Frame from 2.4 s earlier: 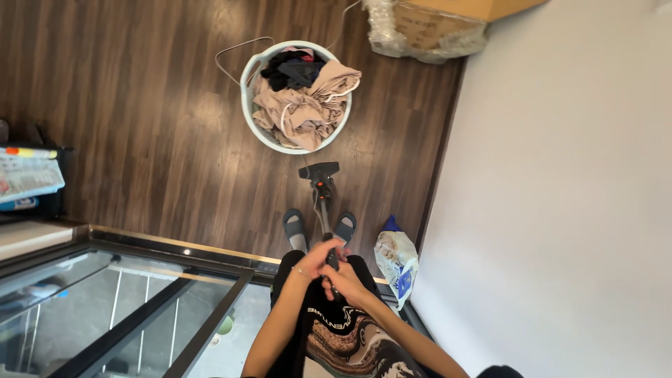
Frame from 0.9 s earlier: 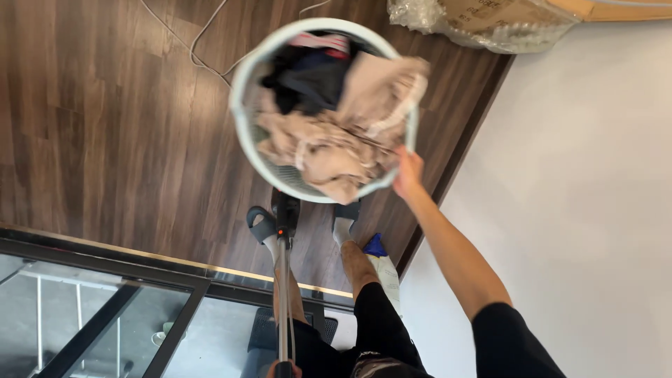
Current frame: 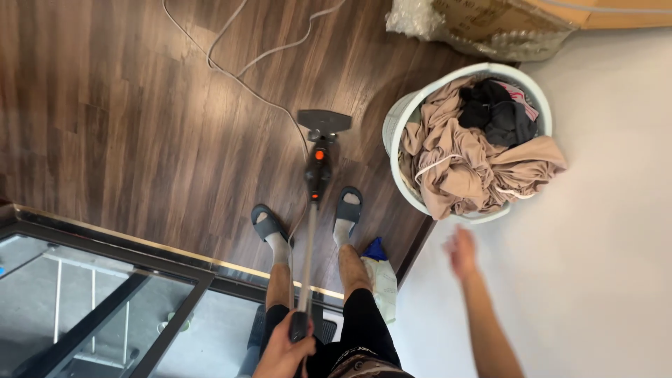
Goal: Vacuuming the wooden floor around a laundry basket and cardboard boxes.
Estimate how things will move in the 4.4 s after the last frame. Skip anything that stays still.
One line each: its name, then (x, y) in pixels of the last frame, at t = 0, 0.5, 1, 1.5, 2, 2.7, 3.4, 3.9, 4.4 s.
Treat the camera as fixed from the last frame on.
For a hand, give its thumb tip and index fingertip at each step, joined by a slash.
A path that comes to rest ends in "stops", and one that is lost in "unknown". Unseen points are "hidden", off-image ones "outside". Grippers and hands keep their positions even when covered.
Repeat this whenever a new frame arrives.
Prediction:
black stick vacuum cleaner: (316, 184) (339, 129) (291, 182) (272, 94) (263, 137) (260, 114) (272, 172) (311, 204) (270, 170)
grey vacuum power cord: (236, 77) (236, 77) (213, 131) (110, 211) outside outside outside outside outside
left hand: (312, 341)/(311, 326) (345, 242)/(340, 234) (212, 256)/(212, 257) outside outside outside outside outside outside
right hand: (458, 227)/(454, 224) (344, 264)/(323, 268) (328, 296)/(339, 317) (317, 190)/(335, 211) (309, 231)/(329, 248) (326, 226)/(337, 244) (380, 332)/(390, 347) outside (338, 280)/(348, 282)

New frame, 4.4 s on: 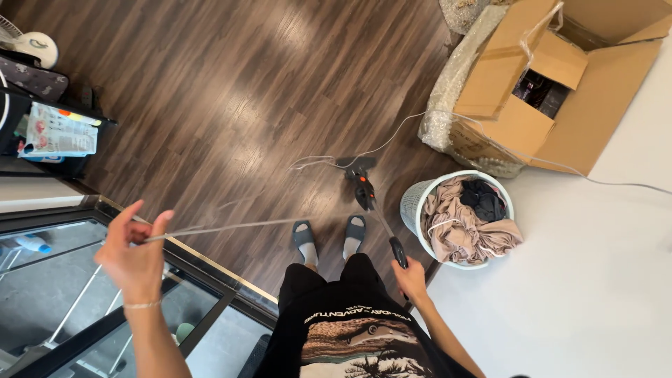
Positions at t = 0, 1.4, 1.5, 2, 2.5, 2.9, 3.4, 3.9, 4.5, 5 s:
black stick vacuum cleaner: (365, 195) (330, 129) (330, 110) (339, 118) (334, 111) (325, 158) (317, 199) (288, 122) (240, 32) (254, 61)
grey vacuum power cord: (215, 229) (222, 179) (231, 165) (245, 130) (219, 129) (265, 104) (294, 139) stops
left hand: (170, 213)/(147, 205) (189, 178)/(183, 172) (196, 169)/(192, 164) (222, 131)/(219, 128) (174, 105)/(172, 122) (165, 50)/(178, 65) (297, 207)/(296, 200) (308, 200)/(306, 200) (225, 99)/(225, 93) (196, 127)/(204, 113)
right hand: (392, 261)/(395, 266) (359, 182)/(364, 190) (356, 162)/(361, 170) (355, 171)/(360, 180) (345, 167)/(349, 180) (320, 216)/(319, 229) (308, 263)/(309, 273) (273, 223)/(276, 227) (221, 112)/(220, 109) (283, 117)/(292, 118)

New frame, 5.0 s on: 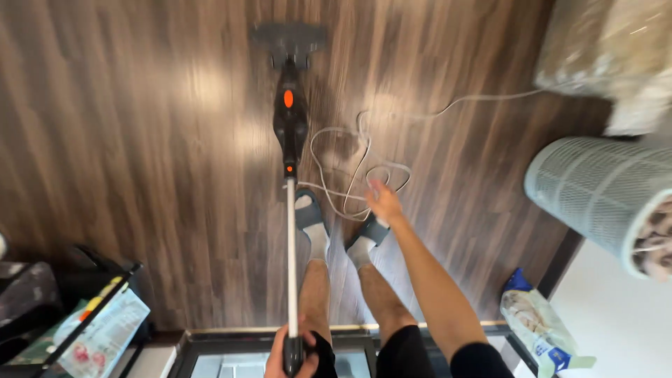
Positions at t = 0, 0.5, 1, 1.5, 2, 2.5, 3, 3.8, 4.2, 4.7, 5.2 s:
black stick vacuum cleaner: (290, 152) (295, 137) (301, 138) (312, 145) (339, 159) (404, 246) (462, 237) (479, 335) (416, 179) (357, 203) outside
grey vacuum power cord: (357, 173) (357, 173) (357, 173) (357, 173) (357, 180) (260, 262) (348, 254) (369, 277) (314, 228) (225, 165) (268, 144)
left hand: (314, 358)/(301, 316) (341, 342)/(321, 303) (359, 344)/(337, 305) (310, 275)/(319, 276) (343, 214)/(342, 207) (247, 334)/(230, 324) outside outside outside outside/(106, 371) (43, 354)/(87, 297)
right hand: (364, 194)/(370, 183) (333, 212)/(341, 196) (324, 181)/(325, 174) (345, 270)/(329, 260) (382, 333)/(380, 284) outside/(431, 355) (464, 366)/(457, 337) outside (428, 303)/(421, 292) (382, 360)/(385, 360) (432, 141)/(434, 171)

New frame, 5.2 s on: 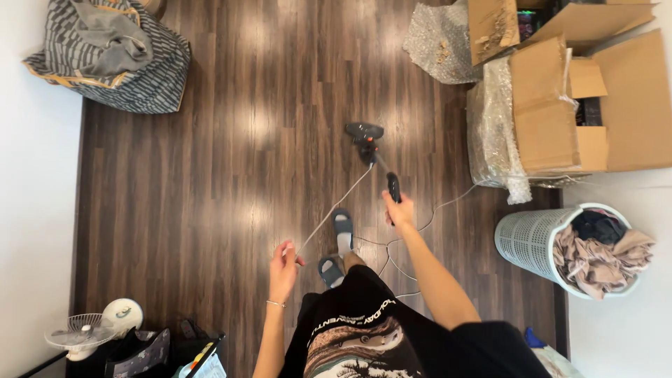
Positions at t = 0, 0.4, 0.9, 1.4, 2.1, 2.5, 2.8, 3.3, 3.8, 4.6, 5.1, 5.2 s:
black stick vacuum cleaner: (370, 154) (369, 127) (357, 94) (327, 134) (289, 108) (288, 112) (277, 83) (234, 144) (164, 95) (161, 85) (136, 59) (142, 50)
grey vacuum power cord: (328, 215) (315, 162) (312, 134) (281, 154) (225, 127) (221, 135) (218, 126) (176, 168) (150, 144) (129, 126) (92, 101) (95, 89)
left hand: (291, 247)/(292, 242) (285, 208)/(286, 208) (291, 188)/(298, 195) (263, 187)/(271, 195) (234, 181)/(242, 189) (226, 180)/(234, 187) (217, 182)/(225, 190) (196, 192)/(205, 197) (192, 176)/(203, 179) (158, 162)/(171, 163) (135, 131)/(144, 132) (131, 121)/(139, 123)
right hand: (384, 193)/(389, 203) (379, 181)/(387, 188) (377, 147)/(381, 152) (367, 182)/(374, 186) (316, 156)/(325, 162) (315, 154)/(323, 160) (300, 129)/(308, 137) (287, 174)/(296, 175) (217, 114)/(226, 115) (210, 93)/(220, 91) (177, 81)/(191, 91) (178, 76)/(189, 88)

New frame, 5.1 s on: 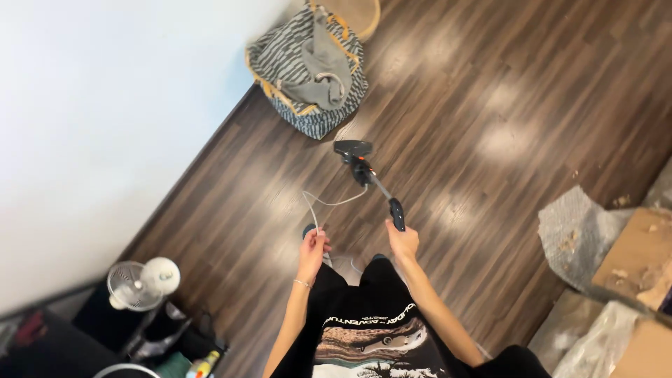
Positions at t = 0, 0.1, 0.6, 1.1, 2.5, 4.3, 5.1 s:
black stick vacuum cleaner: (364, 173) (375, 170) (412, 103) (428, 71) (405, 144) (381, 143) (340, 123)
grey patterned bag with yellow handles: (309, 71) (309, 71) (309, 71) (309, 71) (308, 60) (293, 85) (221, 185)
grey vacuum power cord: (313, 197) (321, 186) (360, 130) (366, 103) (337, 147) stops
left hand: (323, 233)/(325, 232) (324, 221)/(325, 217) (356, 166)/(356, 172) (371, 140)/(371, 138) (331, 67)/(307, 55) (298, 103)/(293, 105) (207, 212)/(205, 218)
right hand: (387, 220)/(392, 234) (391, 218)/(393, 234) (399, 151)/(401, 162) (400, 119)/(396, 131) (379, 220)/(387, 220) (384, 228)/(390, 235) (371, 197)/(379, 204)

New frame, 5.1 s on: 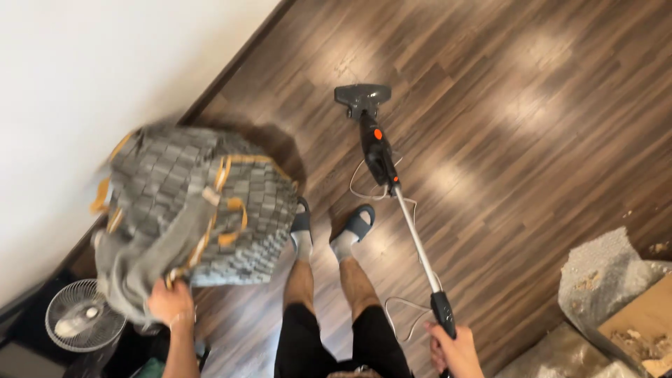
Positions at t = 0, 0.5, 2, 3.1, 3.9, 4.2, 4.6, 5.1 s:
black stick vacuum cleaner: (388, 171) (367, 141) (394, 83) (285, 146) (282, 194) (308, 198) (281, 183) (326, 185)
grey patterned bag with yellow handles: (197, 215) (197, 240) (205, 234) stops
left hand: (176, 277)/(174, 287) (233, 312)/(227, 307) (341, 236)/(329, 226) (339, 225)/(326, 216) (322, 223)/(316, 216) (298, 232)/(292, 230) (331, 218)/(329, 208) (336, 214)/(324, 204)
right hand: (426, 325)/(438, 347) (384, 275)/(387, 295) (493, 195)/(503, 204) (381, 269)/(393, 275) (383, 319)/(393, 326) (411, 335)/(418, 337) (371, 317)/(383, 326) (384, 348)/(389, 351)

